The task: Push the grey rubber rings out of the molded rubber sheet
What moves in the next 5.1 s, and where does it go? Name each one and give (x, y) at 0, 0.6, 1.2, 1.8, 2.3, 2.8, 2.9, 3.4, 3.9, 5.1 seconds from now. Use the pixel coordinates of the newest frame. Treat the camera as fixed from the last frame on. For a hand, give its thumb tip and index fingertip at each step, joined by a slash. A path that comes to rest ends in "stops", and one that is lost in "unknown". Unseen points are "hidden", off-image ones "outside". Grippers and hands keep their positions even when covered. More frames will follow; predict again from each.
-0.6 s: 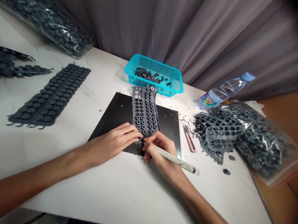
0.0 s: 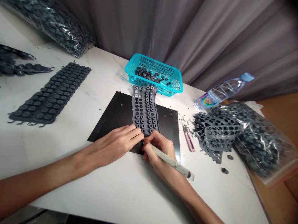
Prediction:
white pen-like craft knife: (170, 162) (181, 164) (174, 162) (171, 161) (171, 162) (166, 167) (174, 162) (173, 162) (173, 162) (172, 147)
left hand: (131, 138)/(141, 141) (135, 135)/(141, 139) (133, 136)/(143, 138) (136, 137)/(144, 138) (136, 139)/(142, 138) (139, 136)/(140, 139) (139, 137)/(141, 139) (137, 138)/(141, 138) stops

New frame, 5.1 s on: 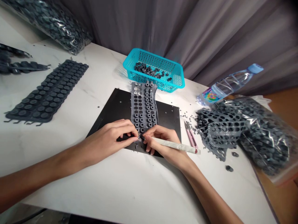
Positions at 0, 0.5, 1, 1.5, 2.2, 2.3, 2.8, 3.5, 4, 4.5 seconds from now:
white pen-like craft knife: (172, 145) (173, 145) (171, 154) (180, 151) (182, 157) (181, 156) (179, 158) (181, 155) (178, 153) (177, 155)
left hand: (136, 137)/(136, 138) (136, 139)/(137, 137) (136, 136)/(141, 139) (138, 139)/(140, 134) (132, 137)/(137, 136) (131, 137)/(135, 136) (130, 138)/(133, 137) (142, 132)/(145, 131) stops
right hand: (145, 137)/(145, 140) (146, 139)/(146, 140) (144, 140)/(149, 146) (150, 137)/(151, 139) (150, 137)/(149, 141) (150, 137)/(149, 142) (150, 137)/(149, 143) (151, 136)/(152, 140) stops

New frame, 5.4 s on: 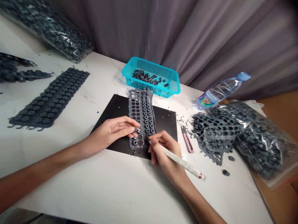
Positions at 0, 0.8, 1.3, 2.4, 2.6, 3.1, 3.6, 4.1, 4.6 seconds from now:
white pen-like craft knife: (180, 161) (176, 163) (169, 161) (169, 162) (168, 162) (167, 163) (162, 168) (169, 164) (167, 163)
left hand: (135, 128)/(139, 126) (135, 129)/(140, 130) (129, 122)/(134, 124) (135, 137)/(137, 141) (135, 137)/(138, 139) (134, 139)/(140, 140) (131, 137)/(139, 143) (132, 136)/(137, 141) (134, 135)/(138, 141)
right hand: (152, 138)/(152, 142) (149, 139)/(148, 143) (142, 142)/(141, 145) (142, 142)/(142, 145) (141, 143)/(142, 145) (142, 143)/(142, 148) (142, 145)/(143, 153) (144, 143)/(145, 147) (142, 143)/(143, 147)

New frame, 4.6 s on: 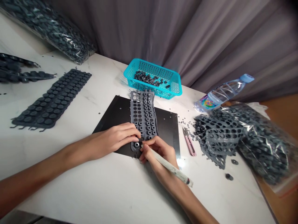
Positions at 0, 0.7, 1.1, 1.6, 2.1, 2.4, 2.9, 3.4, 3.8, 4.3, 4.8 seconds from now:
white pen-like craft knife: (169, 166) (169, 166) (168, 169) (162, 172) (172, 167) (179, 154) (172, 149) (169, 149) (170, 152) (169, 159) (167, 163)
left hand: (135, 136)/(139, 143) (134, 137)/(139, 144) (135, 139)/(140, 144) (135, 136)/(138, 142) (132, 140)/(139, 142) (135, 138)/(137, 142) (136, 136)/(136, 142) (137, 137)/(136, 141) (128, 143)/(140, 143) (129, 143)/(139, 144) (134, 129)/(130, 136)
right hand: (144, 145)/(145, 150) (143, 144)/(144, 150) (143, 147)/(144, 152) (143, 147)/(145, 153) (144, 144)/(145, 146) (148, 139)/(148, 142) (147, 140)/(146, 144) (146, 139)/(145, 144) (146, 141)/(146, 145) (146, 143)/(146, 148) (146, 144)/(147, 149)

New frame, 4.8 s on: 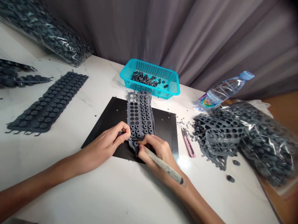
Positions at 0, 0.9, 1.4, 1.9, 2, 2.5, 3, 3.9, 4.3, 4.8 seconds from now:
white pen-like craft knife: (164, 166) (143, 183) (140, 177) (136, 176) (136, 174) (135, 161) (143, 147) (159, 158) (158, 163) (165, 159)
left hand: (130, 131)/(127, 138) (126, 140)/(128, 143) (126, 145)/(127, 145) (126, 144)/(126, 146) (128, 142)/(126, 144) (127, 143)/(127, 141) (130, 148)/(127, 141) (140, 147)/(137, 145) (138, 145)/(134, 144) (136, 138)/(136, 141)
right hand: (143, 146)/(143, 151) (139, 152)/(133, 146) (135, 152)/(132, 142) (133, 151)/(132, 145) (131, 150)/(132, 144) (135, 145)/(134, 146) (147, 131)/(146, 133) (141, 141)/(143, 143) (139, 144)/(139, 142) (145, 140)/(148, 142)

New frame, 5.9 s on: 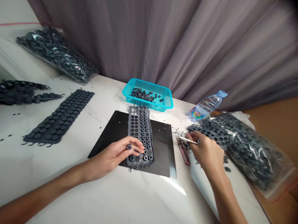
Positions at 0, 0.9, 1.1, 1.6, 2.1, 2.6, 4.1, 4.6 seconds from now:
white pen-like craft knife: (190, 141) (177, 150) (144, 196) (149, 196) (153, 185) (156, 178) (166, 166) (166, 168)
grey rubber ring: (129, 147) (139, 180) (139, 180) (142, 168) (140, 157) (137, 154) hidden hidden
left hand: (136, 147)/(142, 148) (135, 147)/(139, 150) (134, 151)/(137, 153) (141, 174)/(142, 164) (141, 151)/(142, 158) (140, 148)/(138, 155) (134, 151)/(140, 150) (136, 151)/(138, 150)
right hand: (188, 136)/(190, 139) (170, 142)/(172, 145) (134, 193)/(140, 177) (142, 170)/(142, 167) (145, 163)/(143, 154) (148, 156)/(145, 154) (146, 150)/(145, 154) (147, 153)/(145, 156)

